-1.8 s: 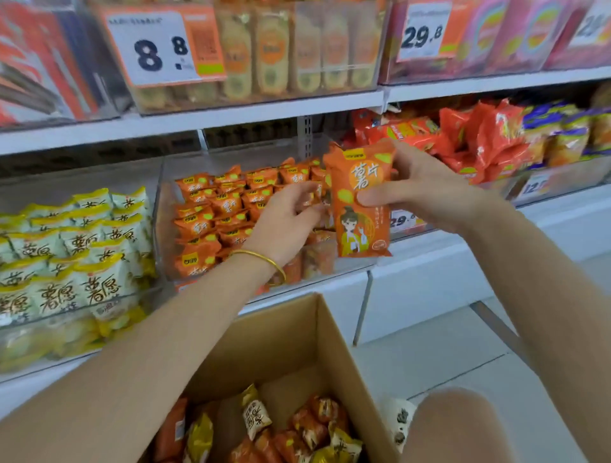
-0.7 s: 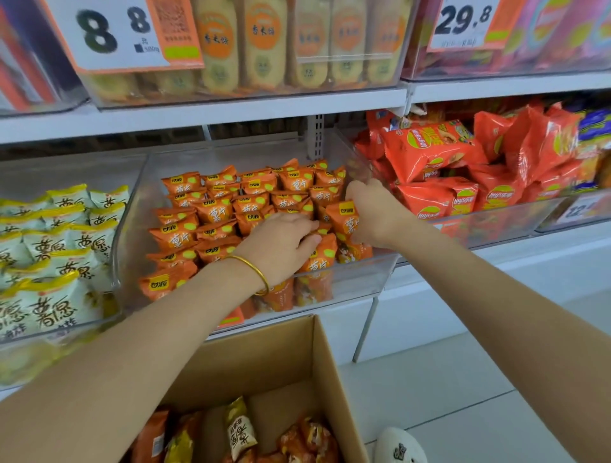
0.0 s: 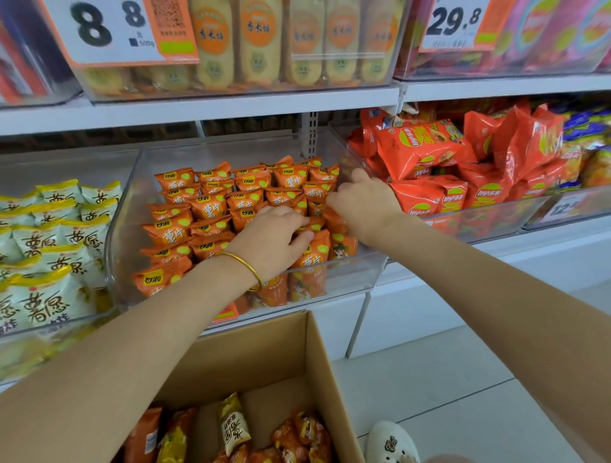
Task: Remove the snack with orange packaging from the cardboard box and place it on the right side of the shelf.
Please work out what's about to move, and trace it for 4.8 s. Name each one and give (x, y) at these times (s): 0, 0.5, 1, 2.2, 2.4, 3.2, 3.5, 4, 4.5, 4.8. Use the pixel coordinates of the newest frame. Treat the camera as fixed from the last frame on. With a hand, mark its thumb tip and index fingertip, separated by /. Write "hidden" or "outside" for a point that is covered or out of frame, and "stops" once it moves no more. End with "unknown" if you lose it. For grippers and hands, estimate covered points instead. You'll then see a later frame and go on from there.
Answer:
orange chip packet: hidden hidden outside (246, 459) (235, 453) (241, 442) (246, 425) (165, 441) (140, 433) (119, 460)
orange chip packet: hidden hidden outside (268, 426) (265, 434) (274, 413) (269, 419) (192, 444) (200, 444) (181, 458)
left hand: (311, 228)/(311, 215) (266, 308)/(279, 287) (164, 459)/(183, 449) outside/(192, 458) outside/(183, 443) outside outside/(193, 462) (161, 423)/(183, 405) (120, 409)/(169, 408) (122, 407)/(160, 400)
right hand: (349, 213)/(335, 199) (354, 258)/(341, 216) (249, 444)/(252, 417) (247, 452)/(256, 433) outside/(264, 439) (237, 461)/(260, 436) (238, 440)/(261, 438) (176, 431)/(181, 444) (174, 457)/(204, 391) outside/(179, 398)

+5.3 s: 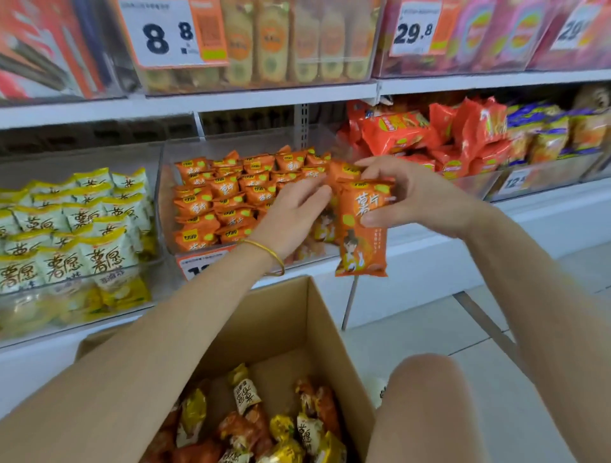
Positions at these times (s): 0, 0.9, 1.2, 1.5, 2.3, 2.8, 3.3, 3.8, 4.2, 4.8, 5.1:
orange chip packet: (342, 191) (352, 216) stops
orange chip packet: (364, 228) (378, 329) (378, 329) (389, 336) (379, 286) (179, 289) (170, 169) (172, 143) stops
left hand: (326, 182)/(334, 171) (348, 200)/(348, 196) (356, 246)/(367, 239) (362, 300)/(363, 303) (374, 280)/(360, 278) (252, 288)/(235, 245) (173, 226)/(163, 190) (180, 232)/(185, 199) (175, 232)/(182, 212) (172, 231)/(184, 211) (171, 231)/(185, 207)
right hand: (355, 231)/(358, 191) (395, 196)/(386, 188) (384, 278)/(375, 272) (394, 337)/(387, 331) (380, 310)/(378, 266) (212, 256)/(226, 236) (190, 160)/(208, 159) (172, 142)/(196, 129) (173, 143)/(197, 138) (175, 156)/(196, 146) (174, 160)/(193, 155)

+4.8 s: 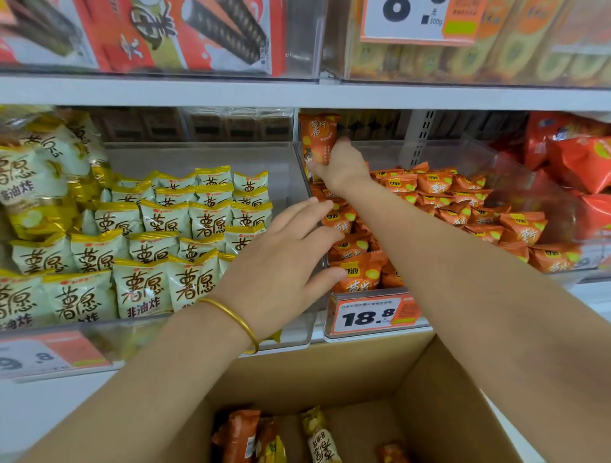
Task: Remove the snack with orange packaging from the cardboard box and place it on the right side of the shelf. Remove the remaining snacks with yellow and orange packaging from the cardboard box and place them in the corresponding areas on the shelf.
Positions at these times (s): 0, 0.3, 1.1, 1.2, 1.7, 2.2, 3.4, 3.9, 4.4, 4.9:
yellow and white chip packet: hidden hidden outside outside outside outside (260, 450) (216, 423) outside outside
left hand: (348, 267)/(341, 235) (347, 267)/(343, 231) outside outside outside outside outside/(254, 413) (245, 461)/(234, 381) outside/(7, 235) outside
right hand: (307, 161)/(328, 152) (305, 166)/(321, 162) outside/(358, 461) outside outside outside outside/(293, 424) outside/(247, 376) (3, 245)/(26, 195) outside

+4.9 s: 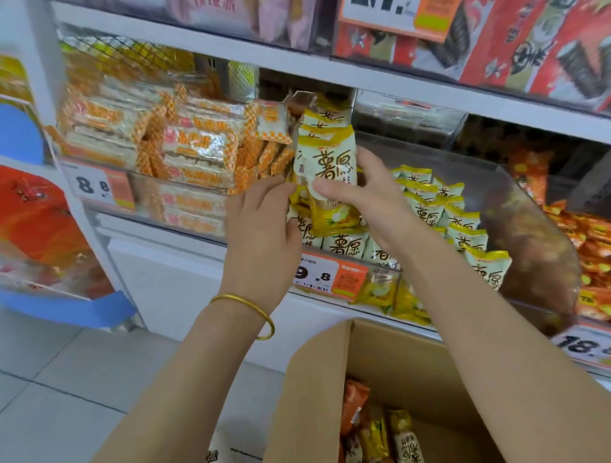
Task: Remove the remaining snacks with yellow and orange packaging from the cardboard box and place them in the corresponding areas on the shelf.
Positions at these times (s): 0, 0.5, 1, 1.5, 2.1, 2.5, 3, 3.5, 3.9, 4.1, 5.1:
yellow and white chip packet: (320, 148) (310, 157) (319, 142) (319, 142) (319, 142) (319, 142) (319, 142) (319, 142) (319, 142) (319, 142) hidden
yellow and white chip packet: (329, 181) (334, 177) (308, 187) (314, 187) (310, 187) (313, 192) (316, 194) (308, 192) (308, 192) (308, 194) hidden
left hand: (283, 219)/(289, 186) (290, 189)/(297, 167) (290, 197)/(280, 165) (292, 197)/(285, 166) (290, 197)/(284, 164) (290, 203)/(280, 168) (315, 270)/(324, 243) (289, 261)/(296, 211) (278, 262)/(292, 207) (277, 263)/(291, 209) (400, 448)/(410, 436)
right hand: (304, 177)/(321, 145) (307, 169)/(327, 162) (299, 189)/(318, 174) (303, 190)/(335, 140) (297, 189)/(319, 161) (303, 199)/(332, 159) (354, 227)/(372, 183) (309, 214)/(319, 169) (305, 214)/(319, 175) (314, 221)/(321, 174) outside/(418, 459)

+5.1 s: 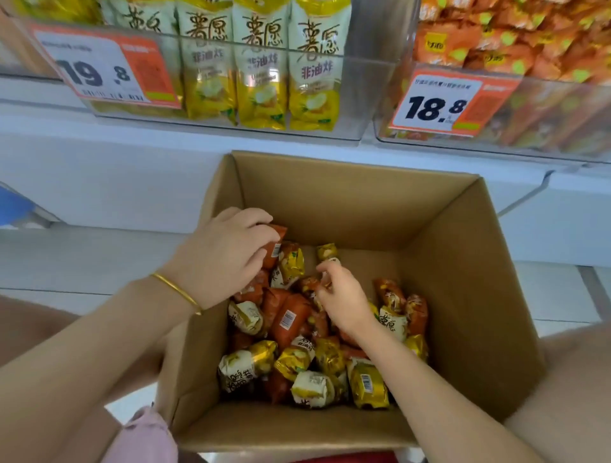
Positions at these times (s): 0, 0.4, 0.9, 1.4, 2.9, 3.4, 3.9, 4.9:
orange chip packet: (289, 320) (289, 320) (275, 321) (279, 325) (360, 237) (348, 254) (368, 231) (339, 240)
orange chip packet: hidden hidden hidden hidden (299, 236) (314, 264) (312, 241) (287, 218)
left hand: (261, 247)/(276, 238) (278, 245)/(293, 235) (268, 233)/(277, 221) (274, 233)/(285, 222) (311, 234)/(290, 198) (333, 262)/(323, 218) (320, 223)/(300, 192) (313, 201)/(289, 167)
right hand: (320, 286)/(316, 266) (300, 311)/(295, 290) (275, 308)/(271, 285) (275, 307)/(279, 302) (361, 218)/(363, 194) (344, 218)/(334, 206) (363, 215)/(348, 205) (352, 244)/(345, 202)

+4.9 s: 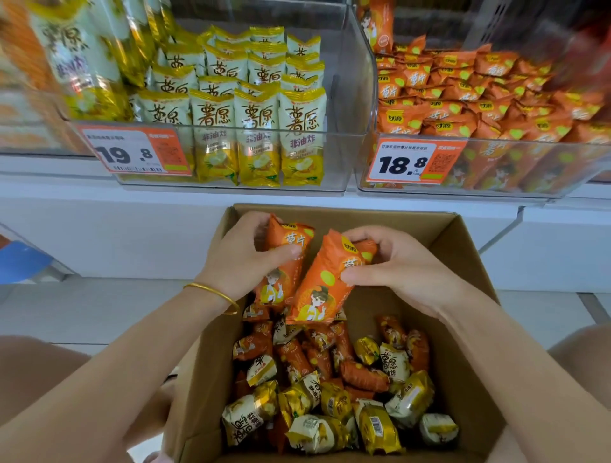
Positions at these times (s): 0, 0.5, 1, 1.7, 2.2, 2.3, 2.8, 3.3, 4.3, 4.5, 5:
orange chip packet: (327, 280) (251, 212) (317, 204) (438, 18) (400, 30) (401, 30) (394, 26) (401, 3) (407, 1) outside hidden
orange chip packet: (284, 262) (230, 196) (301, 184) (430, 3) (386, 21) (386, 21) (381, 13) outside outside outside hidden
left hand: (305, 246)/(284, 217) (248, 153)/(266, 137) (291, 129)/(308, 139) (385, 66)/(379, 22) (383, 74)/(382, 19) (382, 77)/(379, 21) (385, 77)/(380, 22) (384, 75)/(378, 19) (400, 53)/(392, 8) (380, 161)/(393, 138) (286, 320)/(296, 301)
right hand: (339, 283)/(333, 245) (270, 188)/(257, 154) (325, 192)/(326, 166) (425, 16)/outside (388, 6)/outside (391, 5)/outside outside (380, 19)/(403, 6) (414, 26)/outside (417, 151)/(419, 127) (341, 331)/(336, 314)

